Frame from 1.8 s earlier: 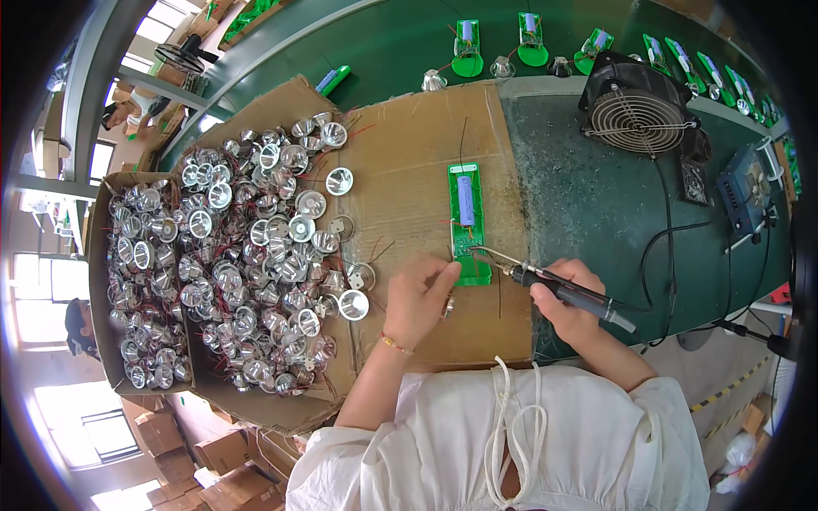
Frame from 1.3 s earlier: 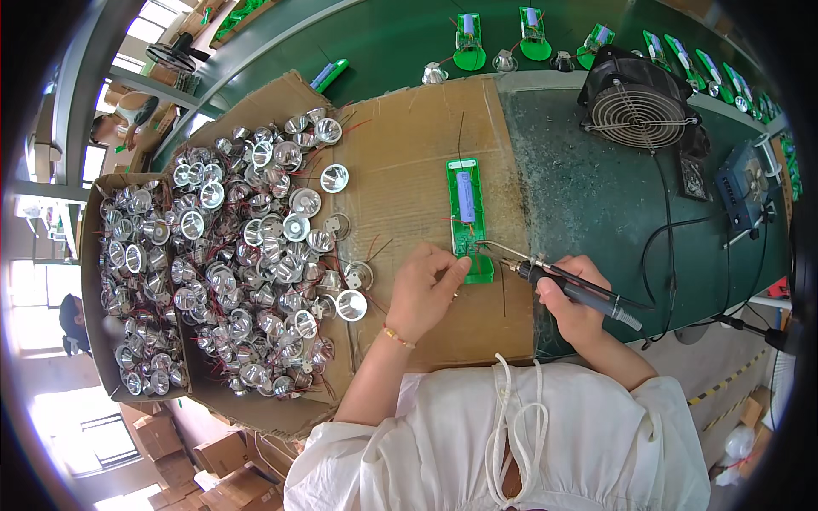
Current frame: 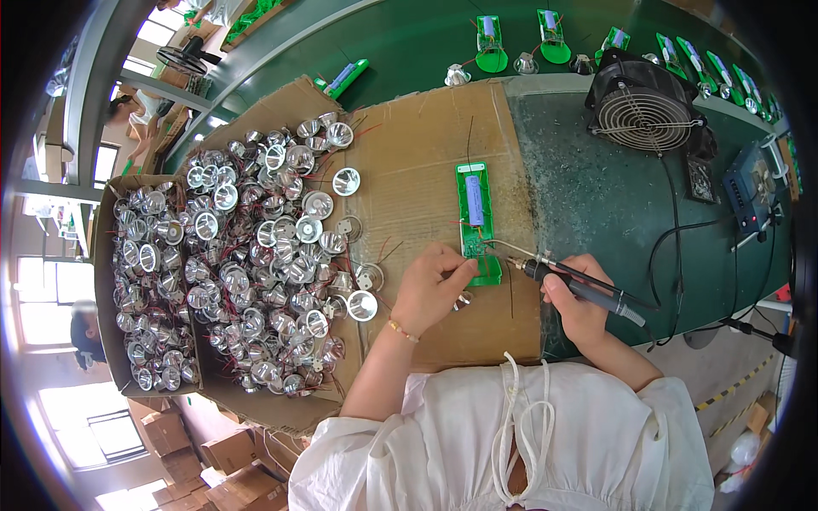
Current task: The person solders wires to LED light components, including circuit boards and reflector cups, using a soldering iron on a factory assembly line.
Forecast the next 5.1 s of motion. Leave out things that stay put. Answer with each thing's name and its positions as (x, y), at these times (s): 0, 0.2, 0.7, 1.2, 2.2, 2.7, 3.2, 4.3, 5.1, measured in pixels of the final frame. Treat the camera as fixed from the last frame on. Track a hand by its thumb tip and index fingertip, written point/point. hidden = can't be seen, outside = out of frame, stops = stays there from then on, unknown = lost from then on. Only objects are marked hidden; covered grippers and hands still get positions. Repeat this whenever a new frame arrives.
soldering iron: (579, 287) (577, 284) (576, 284) (598, 276) (586, 265) (599, 250) (588, 253) (588, 210) (586, 262)
green lamp housing with battery: (477, 224) (477, 224) (477, 224) (480, 221) (483, 48) stops
green lamp housing with battery: (345, 78) (345, 78) (345, 78) (345, 78) (384, 53) (460, 239) (468, 249) stops
silver reflector cup with wires: (461, 300) (460, 298) (459, 299) (460, 294) (464, 74) stops
left hand: (472, 264)/(470, 268) (472, 267)/(469, 270) (472, 269)/(471, 273) (464, 263)/(460, 268) (376, 75)/(377, 47) (474, 220)/(442, 188) (389, 265)/(388, 254) (366, 218)/(358, 206) (370, 192)/(357, 185)
right hand: (548, 274)/(557, 271) (544, 270)/(554, 269) (545, 271)/(553, 268) (569, 258)/(576, 255) (557, 253)/(565, 251) (569, 231)/(574, 234) (560, 236)/(564, 235) (571, 199)/(561, 200) (570, 256)/(560, 255)

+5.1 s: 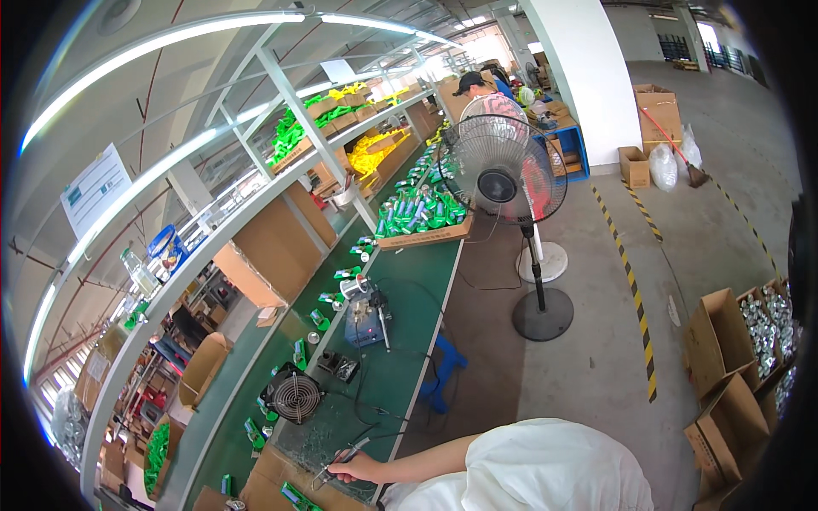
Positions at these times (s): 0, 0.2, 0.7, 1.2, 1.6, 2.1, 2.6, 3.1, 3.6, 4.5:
soldering iron: (343, 459) (340, 461) (346, 470) (346, 459) (352, 476) (351, 478) (350, 476) (348, 476) (348, 478) (375, 439)
green lamp housing with battery: (299, 498) (299, 498) (299, 498) (299, 498) (299, 498) (299, 498) (299, 498) (299, 498) (299, 498) (292, 482)
silver reflector cup with wires: hidden hidden outside hidden hidden hidden hidden hidden hidden (293, 498)
left hand: outside outside outside outside outside outside outside outside outside (306, 504)/(312, 510)
right hand: (327, 465)/(334, 469) (323, 469)/(331, 473) (330, 480)/(333, 478) (332, 473)/(335, 468) (342, 488)/(344, 482) (343, 490)/(345, 484) (343, 486)/(345, 480) (339, 489)/(344, 483) (339, 489)/(343, 485) (359, 448)/(365, 444)

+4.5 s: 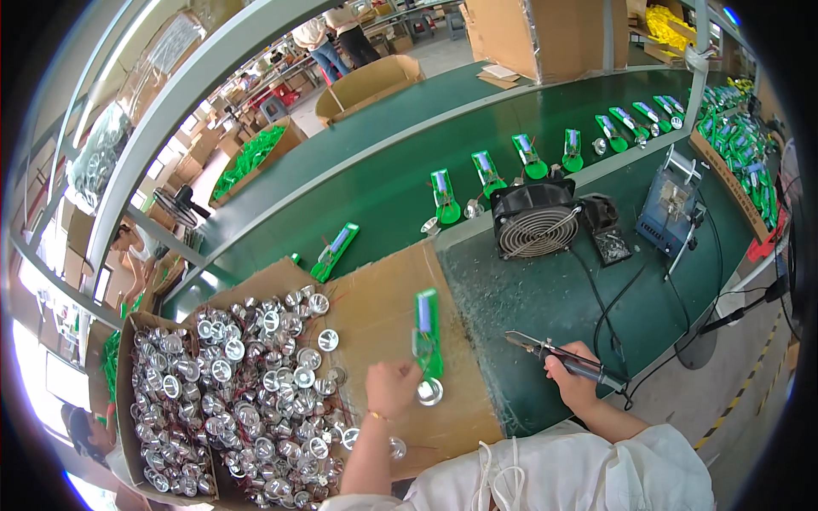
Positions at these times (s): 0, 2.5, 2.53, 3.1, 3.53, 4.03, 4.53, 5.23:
soldering iron: (575, 364) (531, 367) (531, 367) (534, 374) (575, 384) (514, 396) (502, 389) (503, 385)
green lamp housing with battery: (427, 335) (412, 214) stops
silver reflector cup with wires: (429, 392) hidden hidden hidden (416, 241) stops
silver reflector cup with wires: hidden hidden hidden hidden (431, 427) (410, 422) stops
left hand: (415, 363)/(413, 369) (396, 387)/(370, 352) (394, 388)/(370, 354) (373, 386)/(373, 369) (416, 399)/(415, 399) (405, 393)/(404, 395) (412, 390)/(409, 394) (412, 391)/(410, 395)
right hand: (549, 356)/(556, 354) (525, 361)/(528, 348) (523, 362)/(527, 350) (523, 372)/(527, 359) (548, 379)/(551, 367) (481, 397)/(486, 386) (468, 387)/(476, 381) (471, 384)/(480, 379)

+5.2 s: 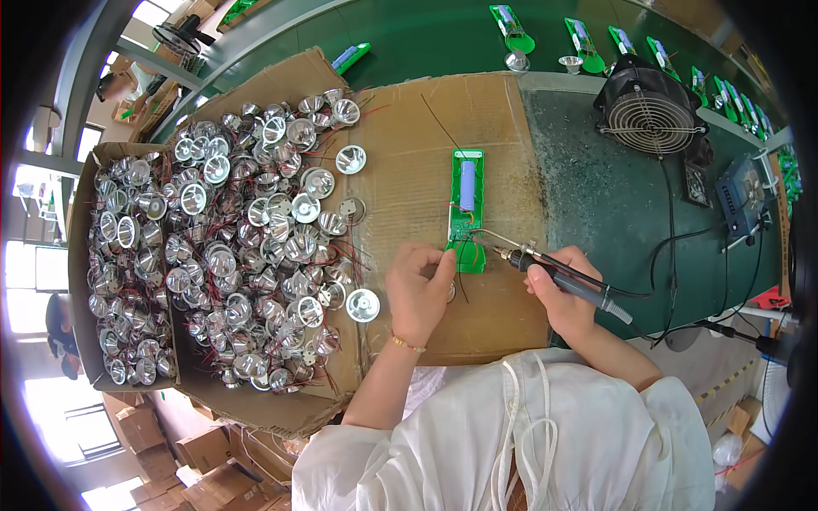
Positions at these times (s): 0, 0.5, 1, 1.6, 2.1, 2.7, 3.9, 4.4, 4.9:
soldering iron: (570, 281) (576, 283) (564, 277) (585, 274) (603, 260) (594, 266) (615, 258) (613, 259) (576, 298)
green lamp housing with battery: (467, 210) (467, 210) (467, 210) (467, 210) (482, 62) (511, 35) stops
green lamp housing with battery: (350, 57) (350, 57) (350, 57) (350, 57) (350, 57) (394, 41) (466, 236) stops
silver reflector cup with wires: (450, 291) (449, 291) (452, 290) (451, 288) (495, 113) (492, 65) stops
left hand: (450, 253)/(444, 258) (450, 252)/(442, 258) (450, 251)/(444, 255) (446, 250)/(440, 256) (458, 90)/(451, 95) (394, 62)/(378, 34) (373, 290)/(352, 283) (397, 245)/(391, 238) (451, 273)/(443, 272)
right hand: (534, 267)/(542, 263) (541, 264)/(547, 260) (530, 260)/(537, 258) (556, 255)/(561, 253) (579, 245)/(586, 246) (564, 248)/(572, 245) (589, 230)/(590, 228) (585, 234)/(588, 232) (538, 290)/(546, 281)

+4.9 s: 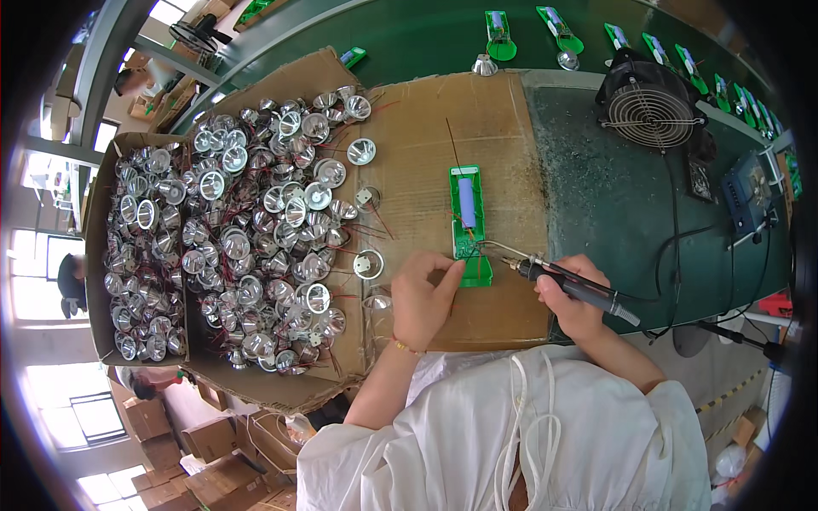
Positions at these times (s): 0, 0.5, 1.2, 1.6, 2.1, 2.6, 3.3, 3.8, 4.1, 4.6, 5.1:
soldering iron: (578, 289) (574, 285) (575, 285) (573, 287) (582, 285) (588, 287) (579, 294) (590, 292) (603, 281) (606, 268) (609, 278)
green lamp housing with battery: (469, 226) (469, 226) (469, 226) (469, 226) (469, 226) (469, 226) (469, 226) (469, 226) (469, 226) (484, 76) (512, 39)
green lamp housing with battery: (351, 57) (351, 57) (351, 57) (351, 57) (351, 57) (351, 57) (351, 57) (351, 57) (351, 57) (351, 57) (386, 50)
silver reflector cup with wires: hidden hidden hidden hidden hidden (439, 305) (460, 312) (460, 312) (463, 303) (480, 133) (481, 61)
right hand: (539, 279)/(548, 271) (537, 272)/(545, 269) (541, 268)/(546, 268) (537, 270)/(543, 270) (550, 269)/(555, 267) (560, 268)/(563, 267) (543, 282)/(552, 277) (558, 275)/(564, 271) (574, 263)/(580, 260) (578, 253)/(585, 251) (573, 257)/(588, 250)

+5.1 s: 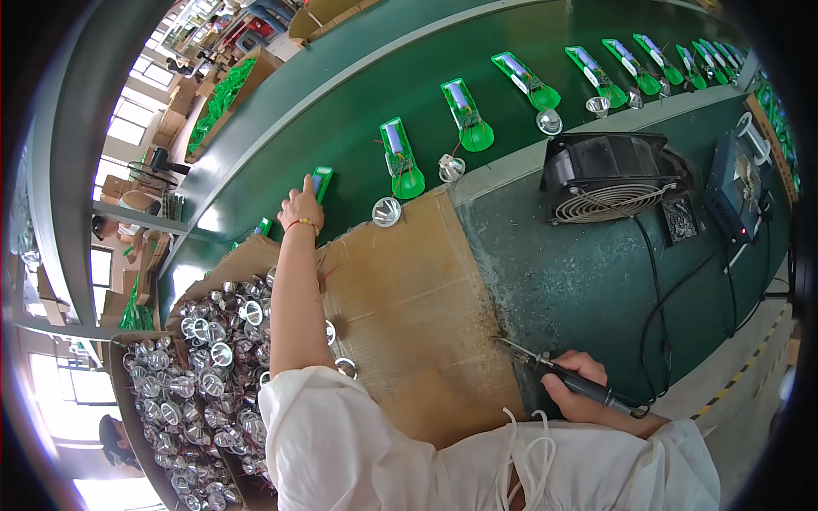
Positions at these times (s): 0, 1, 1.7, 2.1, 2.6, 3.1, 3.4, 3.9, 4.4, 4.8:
soldering iron: (583, 386) (591, 364) (560, 416) (559, 421) (570, 416) (558, 415) (562, 417) (563, 416) (552, 414) (555, 414)
green lamp housing with battery: (316, 192) (449, 380) stops
left hand: (315, 207)/(304, 174) (390, 443)/(378, 435) (440, 410)/(436, 406) (450, 410)/(442, 413) (451, 407)/(445, 410) (451, 406)/(446, 409) (450, 407)/(446, 410) (454, 410)/(449, 411) (450, 402)/(444, 406) (449, 400)/(443, 406)
right hand: (543, 376)/(557, 366) (558, 349)/(562, 344) (522, 418)/(527, 404) (521, 420)/(530, 410) (532, 413)/(541, 401) (521, 415)/(531, 407) (528, 415)/(537, 404) (528, 415)/(537, 404) (515, 413)/(524, 404) (519, 413)/(528, 402)

